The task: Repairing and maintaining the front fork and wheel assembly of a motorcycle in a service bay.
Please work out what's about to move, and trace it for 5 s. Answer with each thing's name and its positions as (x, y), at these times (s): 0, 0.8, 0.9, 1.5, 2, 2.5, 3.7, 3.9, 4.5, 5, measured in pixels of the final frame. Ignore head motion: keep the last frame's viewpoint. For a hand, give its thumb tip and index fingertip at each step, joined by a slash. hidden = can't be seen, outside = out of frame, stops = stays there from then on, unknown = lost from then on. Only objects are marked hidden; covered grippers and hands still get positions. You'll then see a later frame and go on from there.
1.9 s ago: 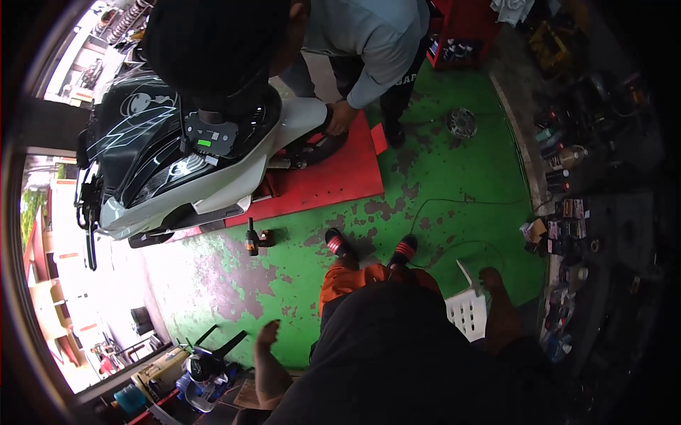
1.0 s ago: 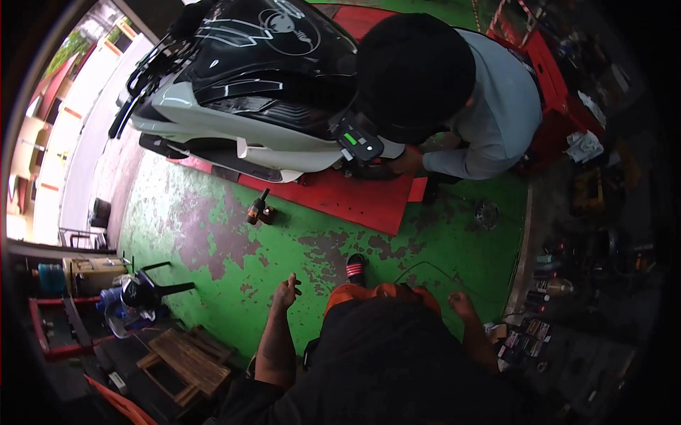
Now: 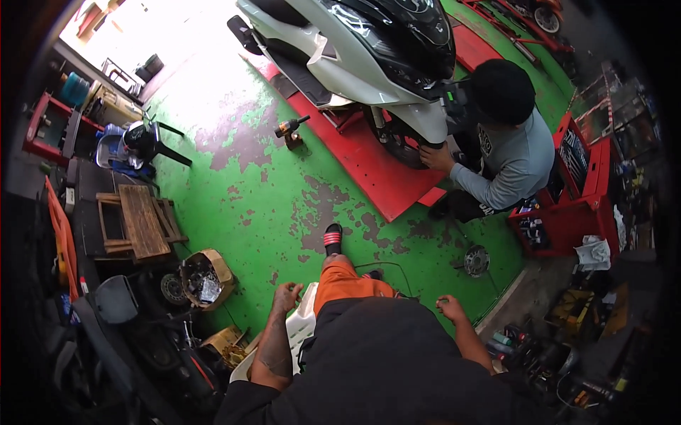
L-shaped socket wrench: hidden hidden hidden hidden hidden hidden (571, 134) (571, 134) (556, 126) (554, 130)
left hand: (300, 284)/(300, 288) (371, 238)/(371, 234) (360, 247)/(358, 244) (344, 252)/(342, 243) (347, 248)/(345, 241) (359, 247)/(358, 245) (564, 176)/(562, 171) (570, 152)/(567, 149) (551, 136)/(550, 129) (548, 134)/(545, 134)
right hand: (436, 301)/(437, 299) (413, 273)/(414, 266) (411, 272)/(413, 264) (410, 269)/(410, 264) (417, 263)/(418, 258) (401, 266)/(401, 260) (609, 210)/(615, 209) (597, 209)/(605, 206) (596, 218)/(601, 214) (595, 217)/(601, 212)

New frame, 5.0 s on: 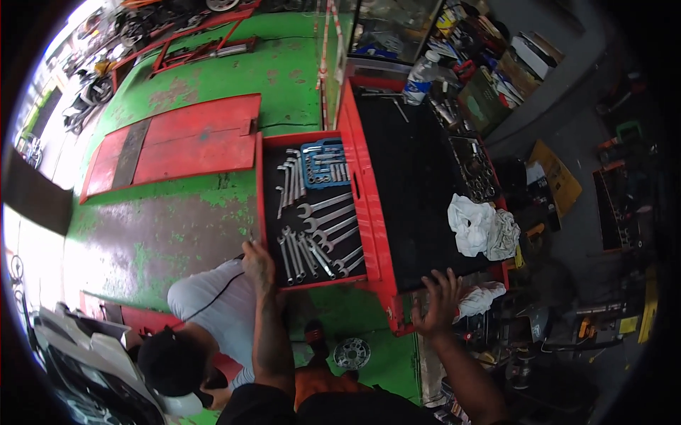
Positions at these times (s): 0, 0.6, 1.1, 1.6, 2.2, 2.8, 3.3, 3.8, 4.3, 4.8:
L-shaped socket wrench: (251, 238) (336, 367) hidden hidden hidden hidden hidden hidden hidden hidden
red drawer of wrenches: (312, 212) (335, 221) (335, 221) (335, 221) hidden hidden hidden hidden hidden hidden
left hand: (257, 241)/(254, 246) (344, 361)/(342, 355) outside outside (157, 391)/(153, 387) (148, 380)/(140, 379) (149, 377)/(141, 376) (147, 390)/(139, 383) (148, 383)/(145, 380) (151, 392)/(150, 383)
right hand: (419, 301)/(427, 280) (432, 269)/(437, 250) (382, 320)/(394, 302) outside (172, 388)/(165, 382) (168, 386)/(163, 379) (169, 382)/(164, 373) (167, 385)/(161, 378) stops

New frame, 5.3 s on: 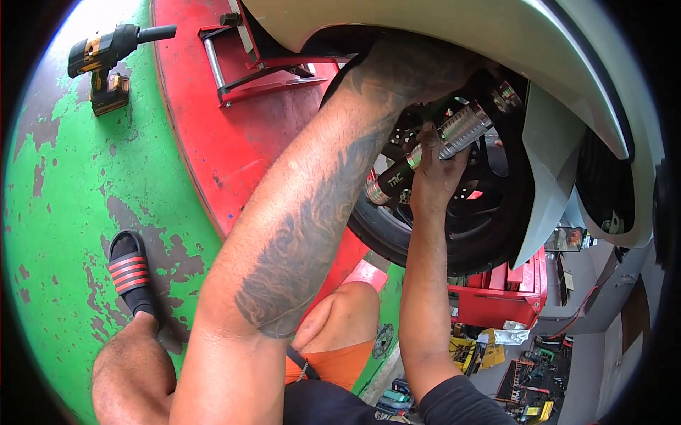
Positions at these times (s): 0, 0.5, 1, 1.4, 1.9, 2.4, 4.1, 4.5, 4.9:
left hand: (480, 70)/(478, 50) (512, 97)/(506, 84) (466, 44)/(466, 40) (476, 63)/(467, 50) (465, 57)/(469, 69) (469, 47)/(474, 43) (495, 78)/(484, 75) (471, 63)/(465, 52) (447, 77)/(437, 57)
right hand: (427, 126)/(446, 117) (430, 142)/(450, 128) (445, 132)/(472, 124) (519, 120)/(497, 82) (491, 106)/(486, 92) (497, 96)/(488, 78) (488, 106)/(465, 79) (484, 104)/(453, 85) (449, 99)/(429, 93)

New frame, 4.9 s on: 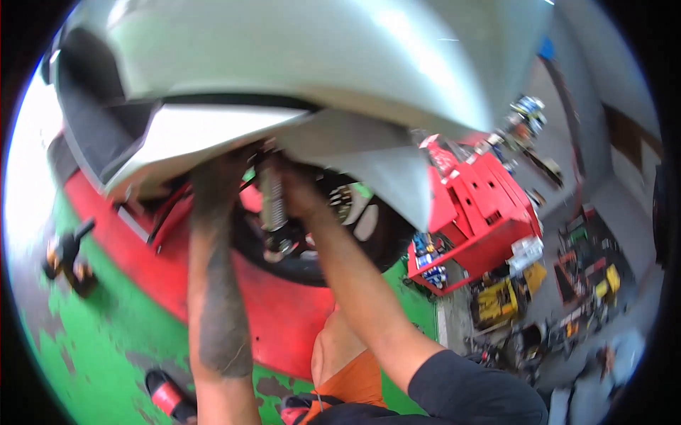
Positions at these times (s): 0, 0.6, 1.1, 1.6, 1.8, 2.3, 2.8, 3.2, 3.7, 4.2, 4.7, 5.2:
L-shaped socket wrench: hidden hidden hidden hidden hidden hidden hidden hidden hidden (201, 308) (164, 294) (164, 294)
left hand: (254, 145)/(242, 135) (219, 149)/(212, 131) (204, 151)/(207, 130) (228, 148)/(223, 134) (229, 146)/(223, 131) (230, 150)/(232, 121) (239, 143)/(237, 112) (241, 141)/(238, 130) (223, 191)/(218, 174) (206, 311)/(205, 306) (203, 267)/(190, 258) (292, 250)/(273, 249)
right hand: (269, 157)/(259, 160) (251, 159)/(246, 150) (247, 160)/(245, 152) (253, 160)/(247, 155) (253, 160)/(247, 154) (254, 158)/(245, 154) (257, 159)/(250, 151) (256, 160)/(250, 152) (257, 159)/(249, 155) (264, 153)/(249, 157) (266, 157)/(252, 166) (311, 259)/(294, 264)

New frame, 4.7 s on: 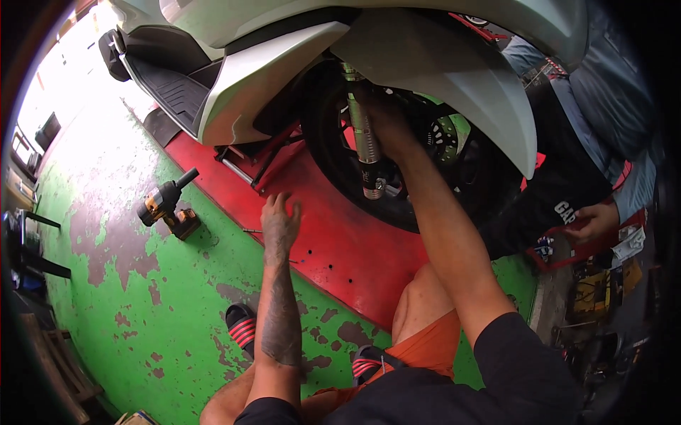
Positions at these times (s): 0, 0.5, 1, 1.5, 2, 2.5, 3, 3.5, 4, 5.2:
long steel axle bolt: hidden (385, 183) (385, 183) (384, 183) (384, 182) (383, 182) (383, 179) (272, 275) (304, 275) (515, 244)
black front wheel: (402, 154) (402, 154) (402, 154) (402, 154) (402, 154) (402, 154) (402, 154) (402, 154) (402, 154) (404, 190)
silver and black fork leg: (365, 138) (365, 138) (365, 138) (365, 138) (365, 138) (365, 138) (365, 138) (365, 138) (365, 138) (383, 143)
left hand: (302, 204)/(291, 196) (392, 188)/(372, 185) (389, 191)/(371, 192) (366, 184)/(365, 182) (374, 185)/(367, 174) (365, 193)/(354, 189) (363, 195)/(347, 201) (244, 314)/(235, 327) (281, 279)/(268, 272) (454, 165)/(441, 124)
right hand: (359, 91)/(348, 102) (413, 201)/(396, 206) (407, 189)/(391, 194) (414, 156)/(374, 149) (403, 152)/(365, 150) (394, 152)/(359, 152) (402, 149)/(372, 145) (397, 150)/(363, 144) (411, 156)/(377, 143) (411, 196)/(382, 179)

